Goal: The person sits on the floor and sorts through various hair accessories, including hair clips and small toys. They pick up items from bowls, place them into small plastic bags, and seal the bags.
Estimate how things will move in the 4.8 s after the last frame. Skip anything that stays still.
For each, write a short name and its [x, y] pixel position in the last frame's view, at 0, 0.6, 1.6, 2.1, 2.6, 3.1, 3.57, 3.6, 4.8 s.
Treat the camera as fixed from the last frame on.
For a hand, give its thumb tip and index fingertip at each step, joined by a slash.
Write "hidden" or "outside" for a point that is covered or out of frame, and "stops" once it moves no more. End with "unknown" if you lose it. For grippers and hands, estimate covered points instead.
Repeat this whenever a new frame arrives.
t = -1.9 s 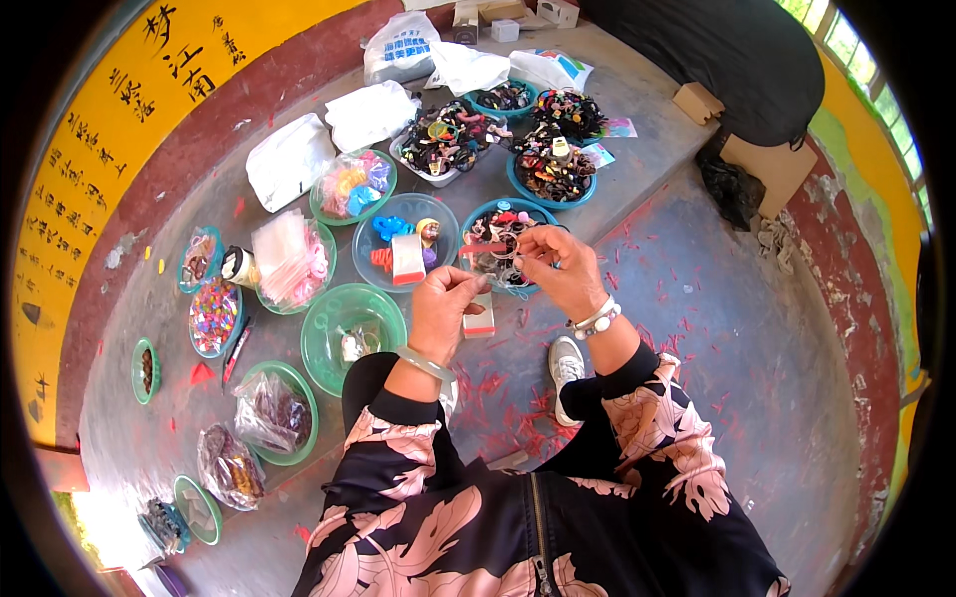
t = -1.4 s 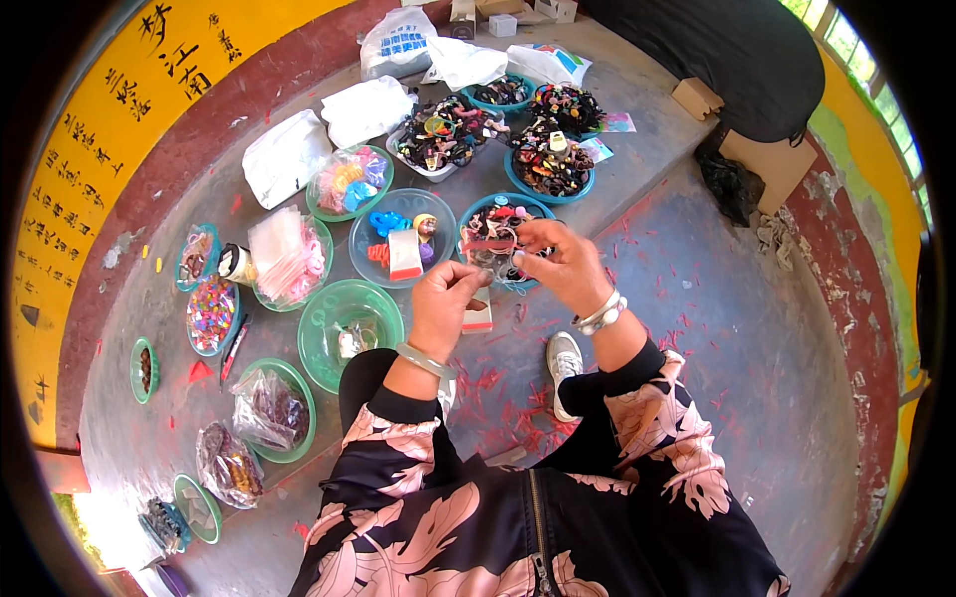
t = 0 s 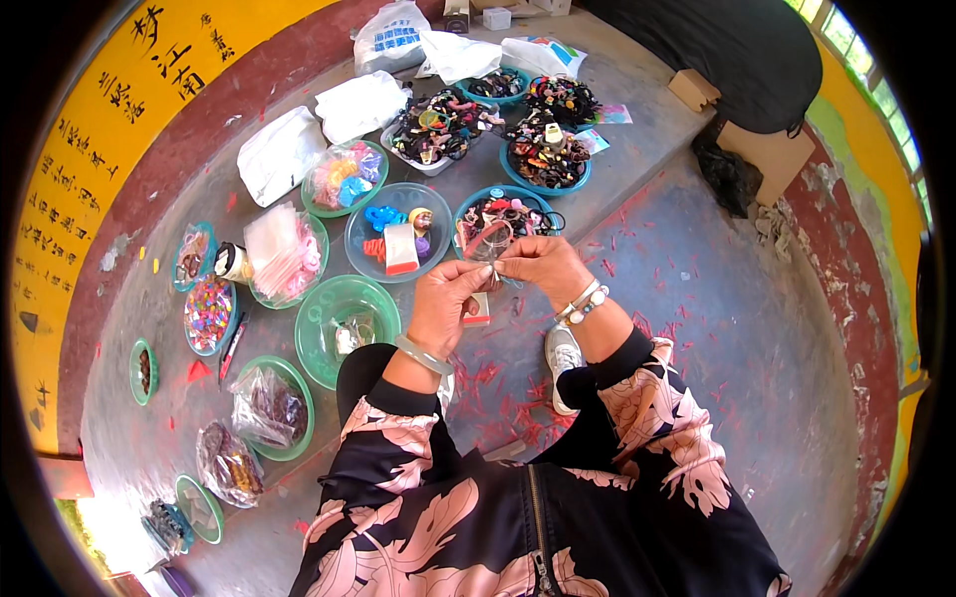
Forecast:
small clear self-seal plastic bag: [488, 255] [484, 261] [482, 265] [493, 265] [503, 277] [511, 294] [512, 293] [512, 293] [431, 250]
red peel-off seal strip: [484, 234] hidden hidden hidden [516, 262] hidden hidden hidden [433, 233]
left hand: [482, 270]/[487, 269] [476, 265]/[485, 264] [475, 265]/[461, 268] [488, 279]/[482, 277] [508, 290]/[499, 268] [505, 293]/[508, 292] [510, 299]/[521, 296] [510, 300]/[521, 297] [428, 252]/[437, 255]
right hand: [500, 265]/[500, 264] [498, 268]/[499, 265] [496, 254]/[495, 262] [503, 257]/[501, 265] [524, 277]/[531, 273] [534, 298]/[532, 289] [522, 308]/[535, 293] [522, 308]/[535, 295] [536, 225]/[536, 225]

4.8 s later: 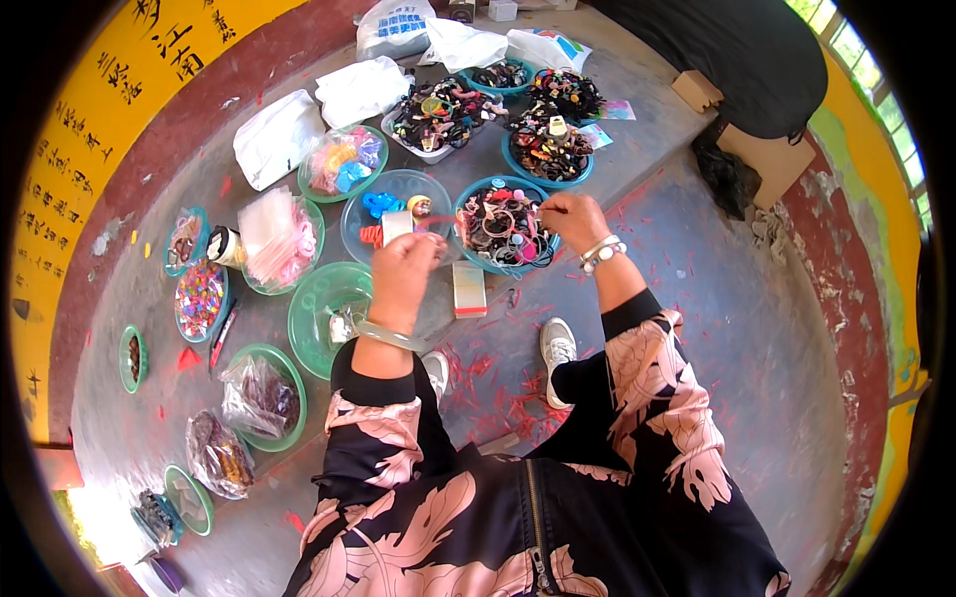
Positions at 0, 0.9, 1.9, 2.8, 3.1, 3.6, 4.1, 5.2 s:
small clear self-seal plastic bag: [435, 237] [427, 229] [481, 247] [496, 262] [496, 266] [498, 270] [501, 267] [495, 261]
thin brown hair tie with charm: hidden [503, 206] [496, 249] hidden hidden hidden [507, 270] [501, 270]
red peel-off seal strip: [438, 219] [423, 210] [464, 227] [463, 228] [463, 229] [463, 229] [465, 229] [483, 234]
left hand: [431, 239]/[440, 242] [415, 230]/[428, 232] [485, 254]/[481, 264] [492, 258]/[504, 261] [494, 256]/[506, 259] [497, 258]/[508, 266] [497, 252]/[510, 259] [483, 242]/[500, 244]
right hand: [541, 216]/[540, 216] [506, 202]/[510, 203] [505, 242]/[501, 244] [510, 263]/[513, 260] [511, 258]/[505, 251] [513, 257]/[507, 254] [519, 250]/[511, 246] [519, 250]/[501, 243]

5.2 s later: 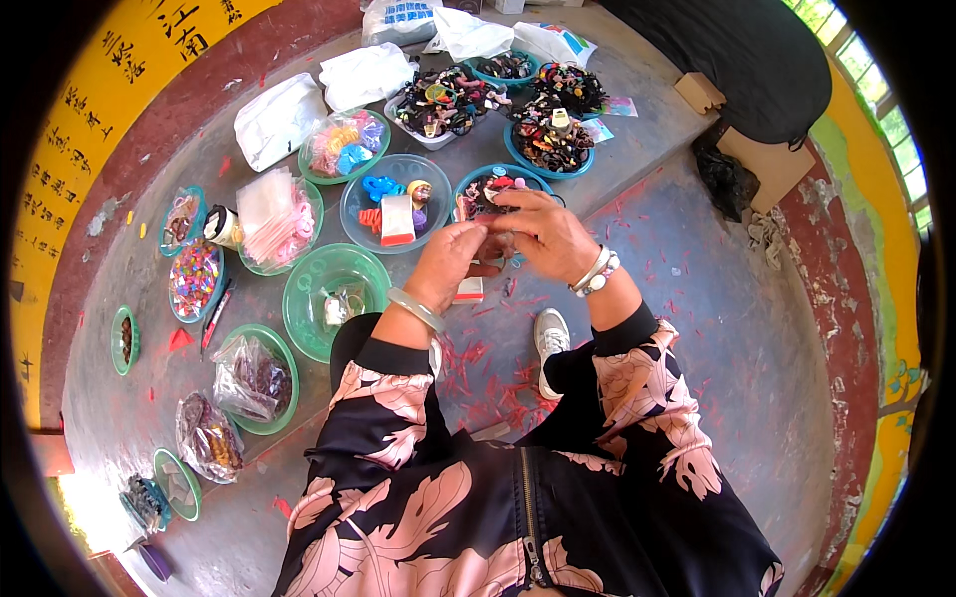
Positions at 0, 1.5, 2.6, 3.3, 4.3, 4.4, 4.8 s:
left hand: [483, 225]/[500, 229] [490, 227]/[505, 230] [475, 218]/[489, 216] [474, 218]/[487, 214] [491, 238]/[501, 231] [489, 244]/[497, 235] [489, 253]/[496, 245]
right hand: [518, 235]/[501, 227] [521, 245]/[514, 238] [512, 215]/[508, 217] [517, 215]/[512, 220] [508, 238]/[506, 231] [505, 242]/[505, 238] [502, 252]/[503, 242]

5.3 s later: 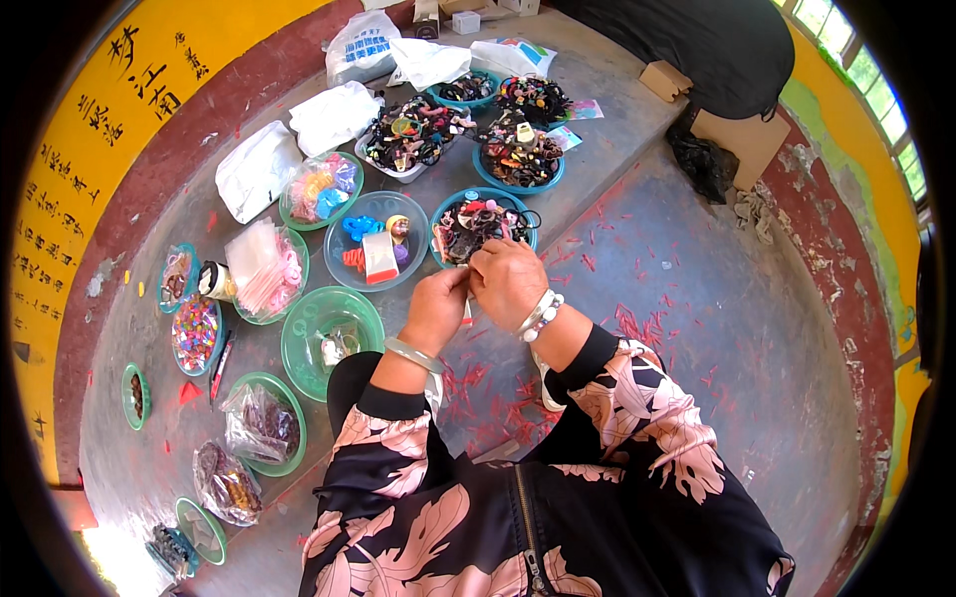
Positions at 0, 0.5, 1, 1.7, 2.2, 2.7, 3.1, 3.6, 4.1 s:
left hand: [465, 281]/[471, 271] [467, 283]/[474, 274] [468, 283]/[473, 274] [471, 282]/[476, 272] [466, 268]/[474, 264] [475, 279]/[478, 269] [476, 278]/[478, 270] [471, 270]/[478, 267] [448, 260]/[459, 260]
right hand: [478, 274]/[481, 271] [479, 278]/[481, 272] [479, 279]/[481, 273] [482, 277]/[483, 270] [481, 261]/[480, 260] [490, 274]/[489, 269] [488, 276]/[491, 272] [493, 265]/[495, 263] [582, 229]/[583, 228]

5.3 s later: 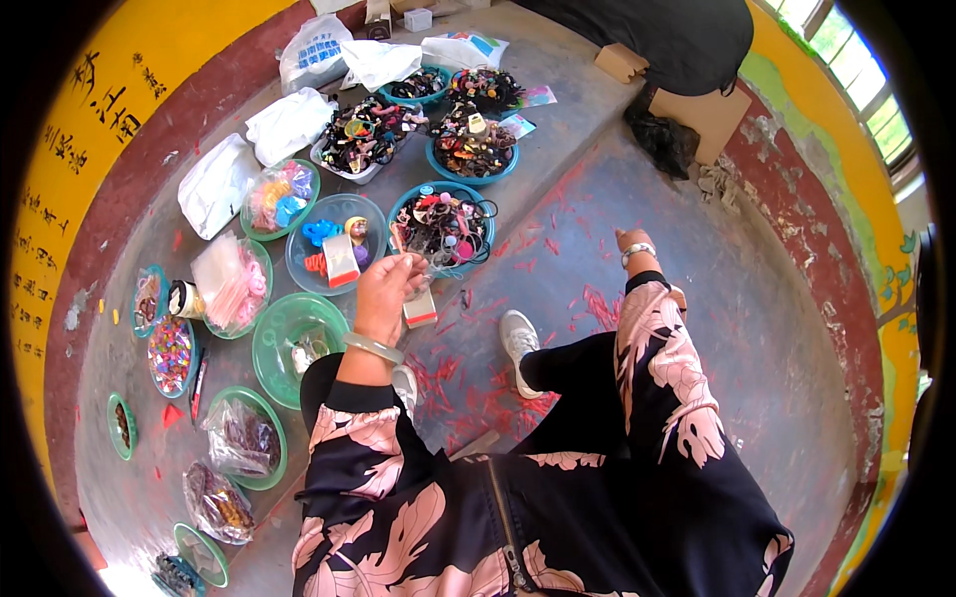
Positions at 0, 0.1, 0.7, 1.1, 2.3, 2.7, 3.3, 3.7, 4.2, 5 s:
small clear self-seal plastic bag: [420, 275] [423, 274] [449, 280] [446, 279] [449, 283] [450, 283] [449, 284] [452, 283] [455, 290] [423, 307]
thin brown hair tie with charm: hidden hidden [454, 291] [447, 293] [451, 293] [453, 294] [449, 295] [454, 293] [452, 299] [418, 326]
left hand: [409, 255]/[419, 256] [412, 256]/[422, 257] [413, 254]/[428, 252] [413, 251]/[428, 250] [411, 256]/[427, 250] [423, 258]/[431, 256] [437, 264]/[446, 265] [424, 255]/[439, 262] [446, 273]/[451, 275] [401, 312]/[402, 312]
right hand: [615, 224]/[621, 221] [622, 215]/[627, 215] [457, 268]/[454, 255] [458, 256]/[456, 252] [464, 257]/[449, 257] [464, 260]/[448, 262] [453, 269]/[453, 268] [465, 259]/[463, 259] [466, 268]/[466, 264] [436, 276]/[435, 279]

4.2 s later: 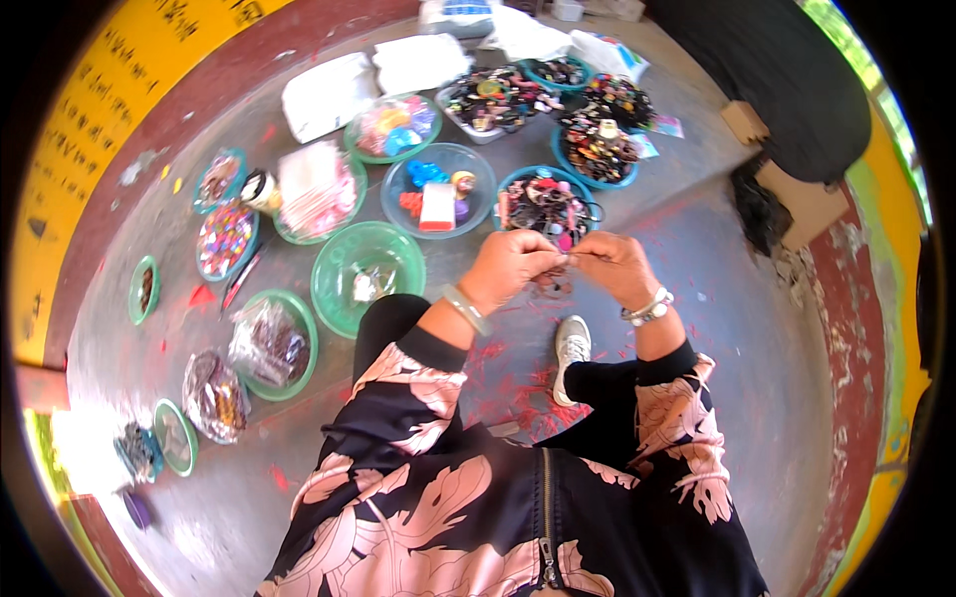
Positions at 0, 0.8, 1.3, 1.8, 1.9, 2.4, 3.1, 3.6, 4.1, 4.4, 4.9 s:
small clear self-seal plastic bag: [553, 276] [522, 283] [329, 300] [361, 271] [363, 267] [377, 272] stops
stack of clear bags with red edge: [438, 207] [438, 207] [438, 207] [438, 207] [438, 207] [438, 207] [438, 207] [461, 210] [484, 150] [551, 246] [539, 255]
thin brown hair tie with charm: [551, 284] [518, 297] [340, 298] hidden hidden hidden hidden hidden hidden hidden hidden
left hand: [557, 257]/[558, 260] [511, 278]/[510, 277] [309, 289]/[311, 283] [344, 266]/[343, 261] [339, 264]/[338, 261] [325, 272]/[336, 279] [419, 205]/[413, 210] [435, 216]/[428, 212] [463, 165]/[457, 165] [533, 250]/[530, 251] [530, 241]/[538, 238]
right hand: [575, 259]/[574, 256] [552, 255]/[550, 258] [581, 228]/[577, 234] [559, 238]/[556, 241] [553, 238]/[550, 243] [618, 199]/[611, 227] [608, 195]/[604, 220] [615, 203]/[608, 228] [586, 199]/[573, 206] [567, 213]/[559, 210] [553, 222]/[555, 221]

